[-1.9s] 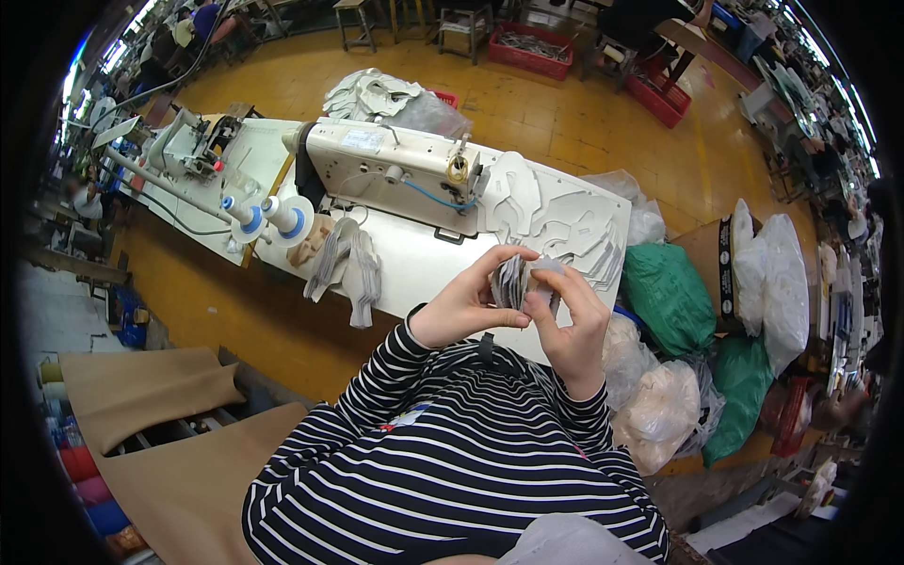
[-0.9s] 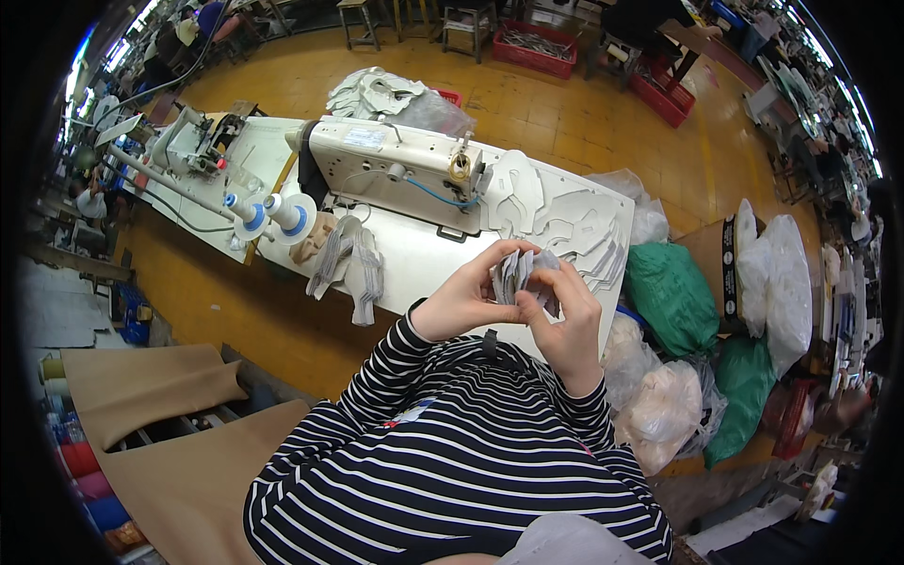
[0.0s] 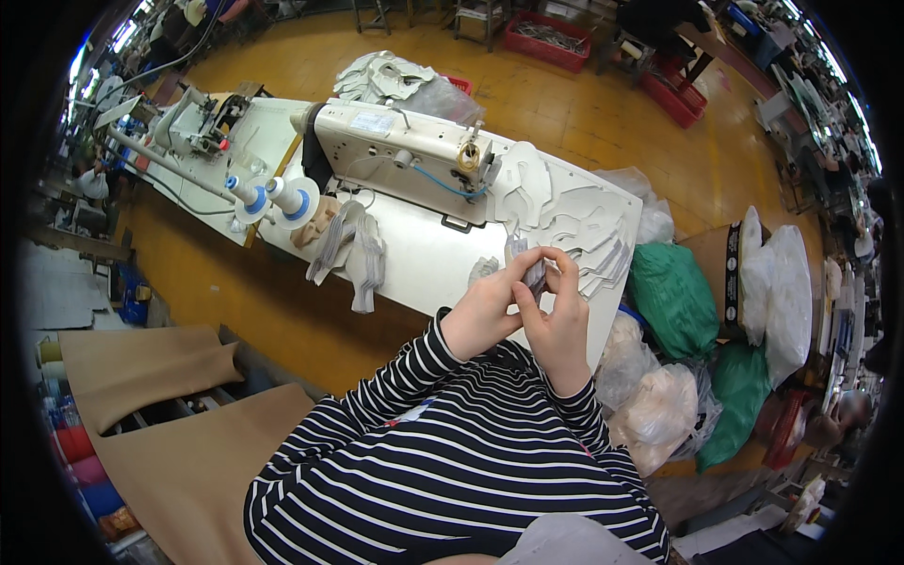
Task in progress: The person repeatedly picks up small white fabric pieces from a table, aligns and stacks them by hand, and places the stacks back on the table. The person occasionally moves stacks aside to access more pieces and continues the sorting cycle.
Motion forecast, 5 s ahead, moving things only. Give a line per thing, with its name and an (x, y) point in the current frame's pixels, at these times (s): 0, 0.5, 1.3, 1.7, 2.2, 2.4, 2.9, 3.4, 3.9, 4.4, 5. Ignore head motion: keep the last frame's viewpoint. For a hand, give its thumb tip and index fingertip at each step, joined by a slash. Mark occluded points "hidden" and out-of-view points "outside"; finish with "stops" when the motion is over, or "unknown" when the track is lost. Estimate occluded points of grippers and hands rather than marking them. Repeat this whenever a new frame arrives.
stack of small white fabric pieces: (525, 266) (430, 262) (428, 255) (424, 260) (440, 265) (448, 270) (454, 275) (449, 272) (430, 266) stops
stack of large white shoe-upper cutouts: (589, 232) (589, 232) (589, 232) (589, 232) (589, 232) (589, 232) (589, 232) (589, 232) (589, 232) (589, 232) (582, 252)
single large white shoe-upper cutout: hidden hidden hidden hidden hidden hidden hidden hidden (594, 235) (592, 222) (528, 184)
left hand: (538, 307)/(545, 248) (444, 282)/(439, 264) (431, 266)/(432, 261) (426, 271)/(421, 265) (439, 284)/(433, 265) (446, 290)/(443, 268) (456, 303)/(447, 268) (452, 300)/(446, 267) (430, 280)/(415, 268) (412, 271)/(401, 259) (397, 268)/(391, 262)
right hand: (529, 284)/(543, 257) (512, 250)/(513, 238) (488, 300)/(492, 295) (470, 234)/(474, 229) (477, 294)/(489, 275) (469, 291)/(479, 278) (460, 292)/(464, 286) (442, 287)/(453, 259) (608, 264)/(617, 263) (603, 228)/(609, 225) (606, 247)/(633, 250)

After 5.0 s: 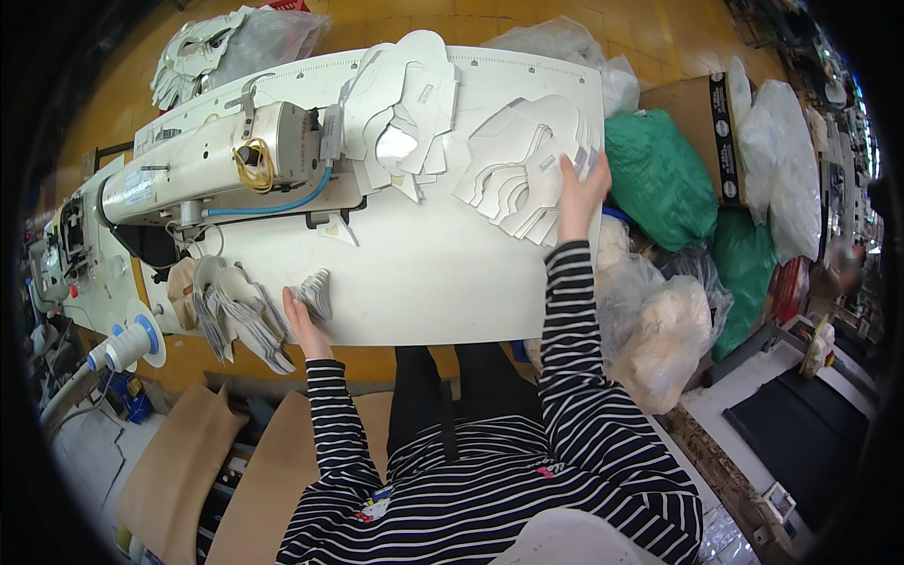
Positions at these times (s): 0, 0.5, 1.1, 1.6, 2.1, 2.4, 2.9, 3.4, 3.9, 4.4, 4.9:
stack of large white shoe-upper cutouts: (525, 167) (524, 163) (607, 255) (521, 488) (482, 516) (476, 525) (482, 523) (477, 517) (469, 516) (493, 463) (475, 263)
left hand: (293, 300)/(286, 287) (292, 317)/(280, 310) (554, 274)/(558, 247) (457, 397)/(521, 338) (391, 463)/(458, 401) (386, 453)/(442, 408) (402, 441)/(463, 407) (415, 427)/(466, 411) (428, 450)/(474, 393) (546, 504)/(548, 400) (344, 306)/(307, 287)
right hand: (560, 158)/(603, 150) (555, 165)/(584, 165) (619, 321)/(682, 275) (607, 552)/(634, 479) (586, 521)/(610, 484) (532, 558)/(557, 513) (570, 531)/(567, 524) (531, 525)/(558, 509) (527, 497)/(561, 498) (537, 420)/(594, 372) (500, 245)/(510, 223)

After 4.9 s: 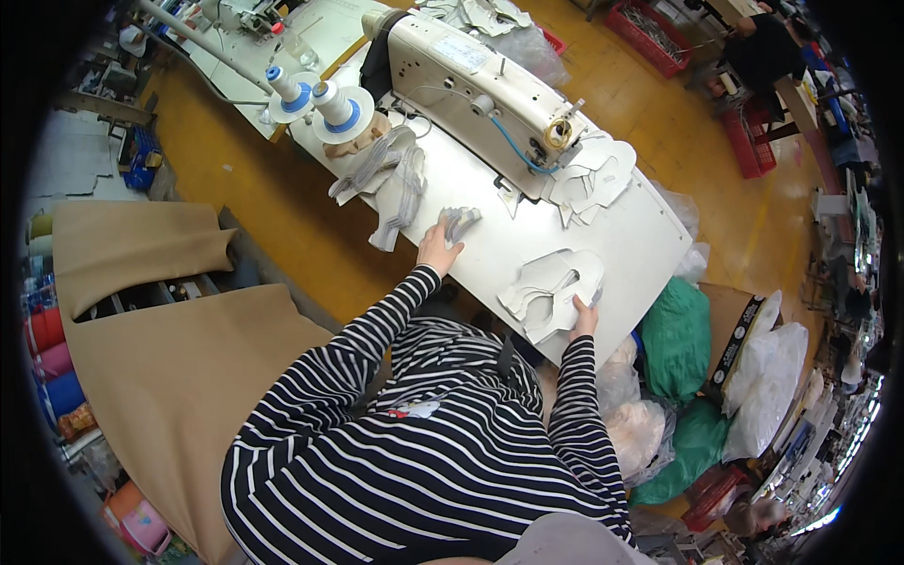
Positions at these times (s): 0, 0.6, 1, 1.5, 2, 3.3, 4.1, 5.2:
stack of small white fabric pieces: (458, 223) (466, 221) (463, 225) (445, 226) (459, 254) (503, 278) (582, 300) hidden
thin bunch of small white fabric pieces: hidden hidden hidden (472, 234) (550, 282) (553, 273) (584, 326) hidden
left hand: (469, 244)/(452, 213) (462, 235)/(464, 214) (458, 234)/(461, 215) (439, 234)/(447, 221) (452, 250)/(464, 237) (497, 275)/(505, 270) (574, 309)/(582, 289) (508, 342)/(518, 317)
right hand: (575, 293)/(585, 288) (483, 231)/(490, 224) (468, 224)/(474, 222) (479, 231)/(488, 227) (558, 287)/(559, 286) (560, 280)/(565, 276) (581, 325)/(593, 321) (512, 315)/(518, 281)

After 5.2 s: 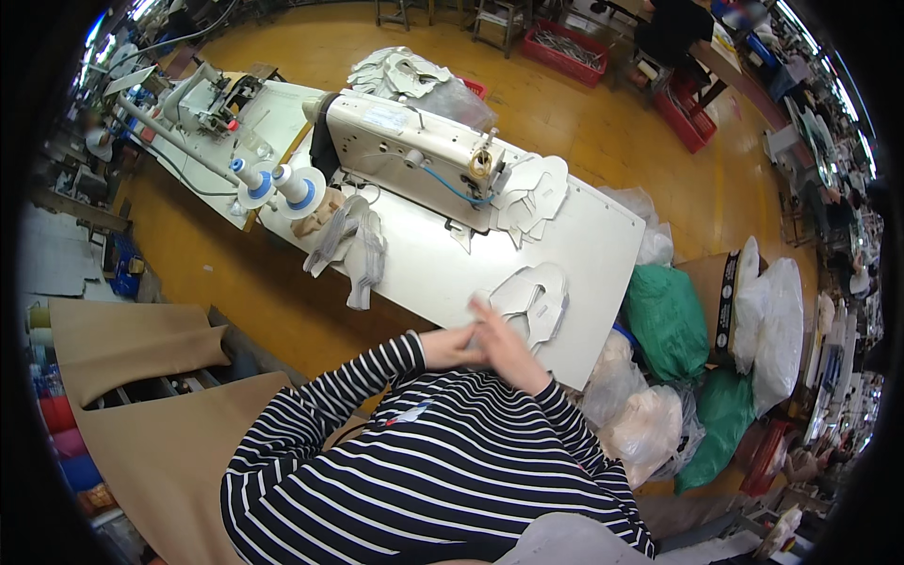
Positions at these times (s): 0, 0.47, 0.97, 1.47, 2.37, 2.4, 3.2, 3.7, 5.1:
stack of small white fabric pieces: hidden hidden (451, 346) (417, 318) (505, 307) (513, 310) (544, 296) (498, 244) (540, 322)
yellow rubber band: hidden hidden (491, 161) (470, 192) (527, 285) (534, 291) (509, 270) (493, 256) (546, 316)
left hand: (486, 358)/(491, 335) (472, 358)/(471, 335) (453, 361)/(461, 331) (412, 326)/(426, 301) (493, 313)/(505, 275) (501, 318)/(507, 272) (520, 303)/(547, 288) (476, 247)/(500, 238) (529, 349)/(537, 316)
right hand: (478, 328)/(477, 299) (448, 323)/(439, 300) (484, 163)/(495, 167) (480, 180)/(480, 186) (532, 314)/(530, 278) (533, 318)/(534, 280) (565, 331)/(584, 256) (605, 296)/(607, 313) (548, 329)/(550, 307)

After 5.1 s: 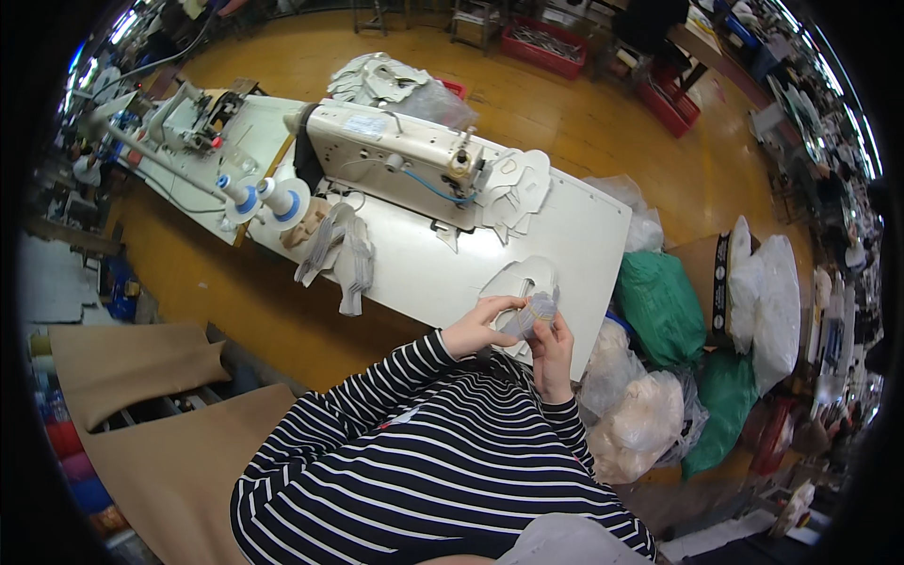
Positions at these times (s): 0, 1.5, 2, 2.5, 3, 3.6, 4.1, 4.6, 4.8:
stack of small white fabric pieces: (528, 315) hidden (481, 253) (310, 326) (310, 316) (331, 314) (319, 332) stops
stack of large white shoe-upper cutouts: (517, 294) (544, 319) (467, 263) (324, 334) (325, 328) (344, 323) (334, 341) stops
yellow rubber band: hidden hidden hidden hidden hidden hidden (469, 159) (510, 181) (507, 221)
left hand: (520, 343)/(525, 310) (554, 325)/(534, 303) (451, 265)/(469, 242) (271, 326)/(298, 288) (273, 308)/(316, 279) (294, 308)/(341, 281) (283, 324)/(326, 295) stops
right hand: (537, 321)/(538, 300) (559, 303)/(561, 302) (486, 273)/(487, 234) (467, 178)/(463, 170) (478, 160)/(477, 156) (470, 178)/(472, 169) (467, 157)/(468, 156) (516, 166)/(512, 169) (518, 206)/(514, 209)

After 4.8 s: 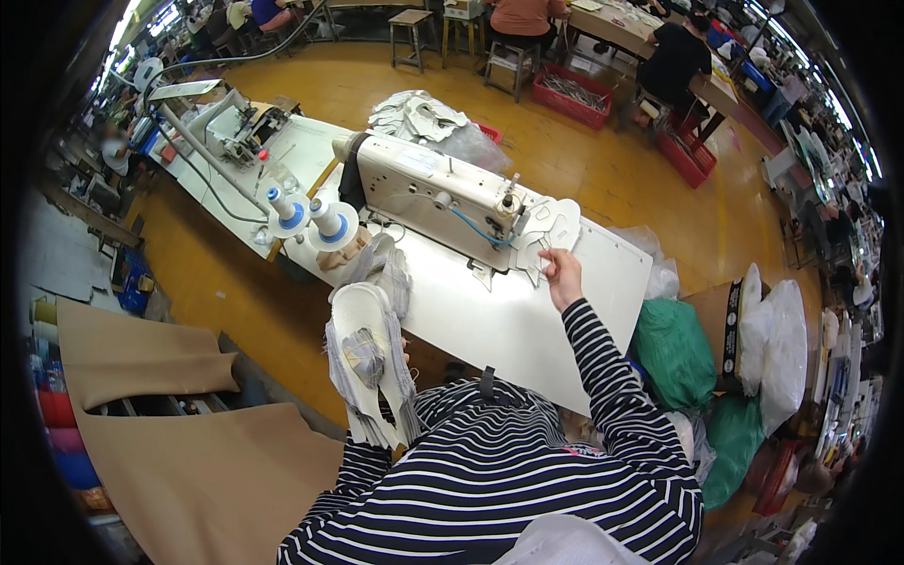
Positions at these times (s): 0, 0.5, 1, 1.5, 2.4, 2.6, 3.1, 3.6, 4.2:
stack of small white fabric pieces: (363, 356) (393, 346) (431, 378) (341, 349) (434, 388) (434, 376) (435, 352) (460, 328) (444, 316)
stack of large white shoe-upper cutouts: (370, 364) (396, 355) (427, 377) (349, 355) (437, 377) (444, 397) (433, 353) (456, 336) (448, 318)
yellow rubber band: (542, 264) (437, 335) (426, 349) (414, 365) (489, 320) (470, 333) (433, 360) (455, 339) (446, 329)
left hand: (325, 346)/(375, 323) (380, 323)/(420, 321) (398, 346)/(434, 344) (313, 341)/(363, 317) (405, 383)/(446, 352) (431, 379)/(456, 375) (395, 351)/(437, 338) (428, 341)/(466, 313) (447, 343)/(477, 315)
right hand: (553, 251)/(549, 253) (463, 333)/(467, 308) (426, 344)/(416, 281) (463, 387)/(462, 384) (486, 373)/(460, 296) (469, 394)/(442, 341) (471, 403)/(459, 404) (526, 335)/(538, 323) (542, 315)/(538, 347)

